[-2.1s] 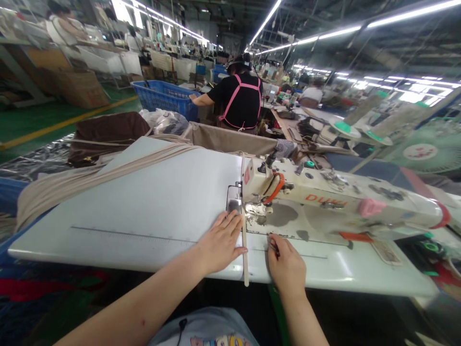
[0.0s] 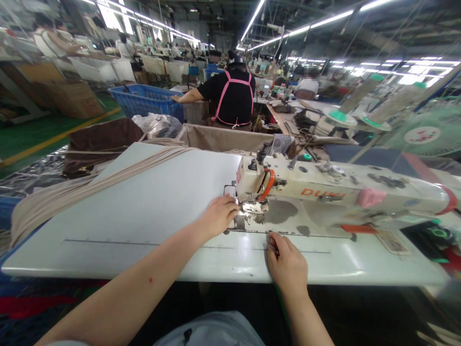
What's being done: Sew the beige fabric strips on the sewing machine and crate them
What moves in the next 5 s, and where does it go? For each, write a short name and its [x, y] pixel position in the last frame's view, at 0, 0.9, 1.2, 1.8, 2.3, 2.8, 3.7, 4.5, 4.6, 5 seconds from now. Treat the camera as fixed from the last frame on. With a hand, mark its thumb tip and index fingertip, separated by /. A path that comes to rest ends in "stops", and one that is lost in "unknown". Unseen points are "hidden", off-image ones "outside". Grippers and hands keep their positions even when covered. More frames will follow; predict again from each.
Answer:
beige fabric strip: [237, 187] [233, 180] [222, 172] [224, 180] [224, 191] [211, 206] [195, 245] [228, 309] [230, 303] [227, 294]
small thread snips: [274, 247] [274, 248] [274, 247] [274, 246] [273, 247] [274, 246] hidden [250, 259] stops
left hand: [235, 211]/[239, 208] [235, 205]/[235, 204] [232, 205]/[235, 207] [230, 215]/[236, 216] [242, 224]/[243, 222] [248, 235]/[246, 226] [242, 275]/[237, 281] [238, 189]/[239, 182] [238, 185]/[239, 177] [228, 171]/[225, 168]
right hand: [275, 246]/[270, 234] [276, 246]/[270, 236] [275, 246]/[270, 236] [276, 246]/[270, 236] [276, 247]/[271, 236] [276, 247]/[270, 237] [244, 246]/[238, 233] stops

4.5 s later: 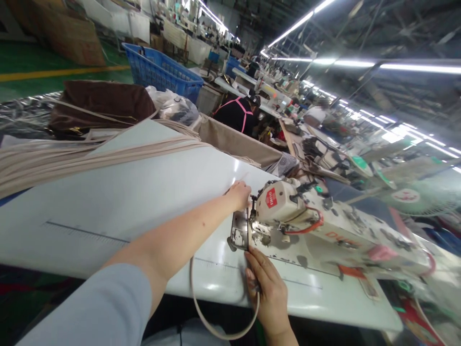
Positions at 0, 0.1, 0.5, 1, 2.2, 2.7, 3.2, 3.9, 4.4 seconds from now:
beige fabric strip: [225, 337] [229, 330] [231, 323] [250, 314] [252, 258] stops
left hand: [249, 203]/[252, 196] [249, 199]/[252, 191] [247, 184]/[245, 179] [233, 185]/[227, 179] [230, 237]/[227, 229] [228, 240]/[228, 231] [231, 243]/[226, 234] [231, 247]/[226, 241] [231, 248]/[226, 240]

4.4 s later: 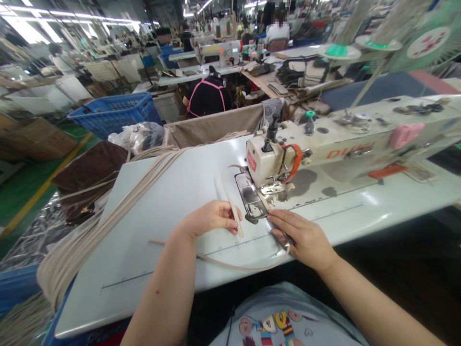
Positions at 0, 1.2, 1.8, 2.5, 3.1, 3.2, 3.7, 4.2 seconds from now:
beige fabric strip: [271, 219] [270, 219] [270, 219] [271, 219] [291, 254] [292, 253] stops
left hand: [243, 227]/[239, 221] [240, 226]/[239, 219] [240, 227]/[239, 220] [236, 219]/[232, 213] [208, 182]/[204, 176] [221, 192]/[219, 189] [266, 275]/[274, 277] [268, 217]/[274, 208]

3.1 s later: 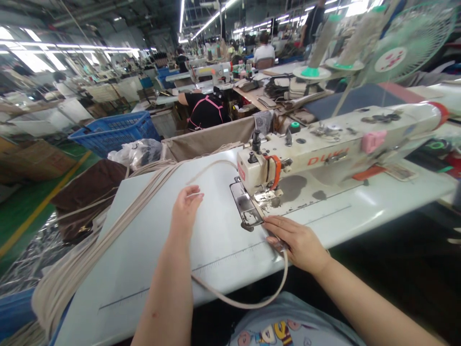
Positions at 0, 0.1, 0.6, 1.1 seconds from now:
left hand: [202, 193]/[199, 188] [215, 202]/[214, 199] [262, 282]/[271, 282] [263, 224]/[267, 214]

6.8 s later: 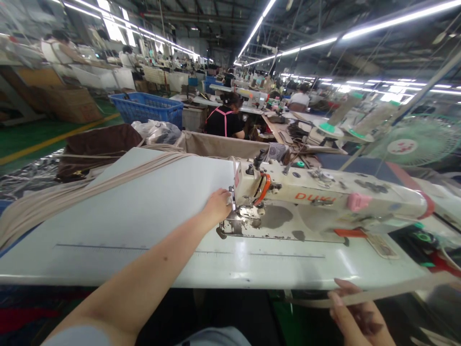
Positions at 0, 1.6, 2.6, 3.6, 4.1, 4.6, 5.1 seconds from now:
beige fabric strip: [235, 173] hidden [197, 172] [174, 186] [83, 185] [89, 185] [95, 185]
beige fabric strip: [378, 293] [239, 234] [238, 223] [237, 220] [239, 219] stops
small thread snips: hidden [245, 248] [219, 240] [238, 249] hidden hidden hidden
right hand: [333, 292]/[335, 285] [242, 249]/[240, 233] [216, 223]/[210, 236] [241, 244]/[239, 226] stops

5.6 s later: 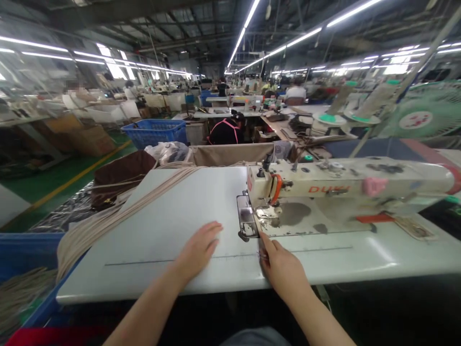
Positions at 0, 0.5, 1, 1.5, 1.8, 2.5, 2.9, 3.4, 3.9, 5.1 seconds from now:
beige fabric strip: [259, 228] [269, 267] [265, 254] [258, 229] [257, 223] [252, 203] [249, 195] [246, 183] [246, 182] [239, 185]
small thread snips: [265, 257] [298, 240] [295, 243] [294, 242] [294, 243] stops
left hand: [214, 239]/[222, 228] [258, 243]/[261, 228] [261, 243]/[258, 225] [260, 242]/[258, 226] [261, 244]/[259, 227] [257, 236]/[258, 224] [250, 230]/[257, 220] [248, 209]/[255, 207] [251, 210]/[254, 205] [246, 215]/[249, 215]
right hand: [266, 251]/[261, 232] [294, 238]/[291, 231] [297, 242]/[291, 237] stops

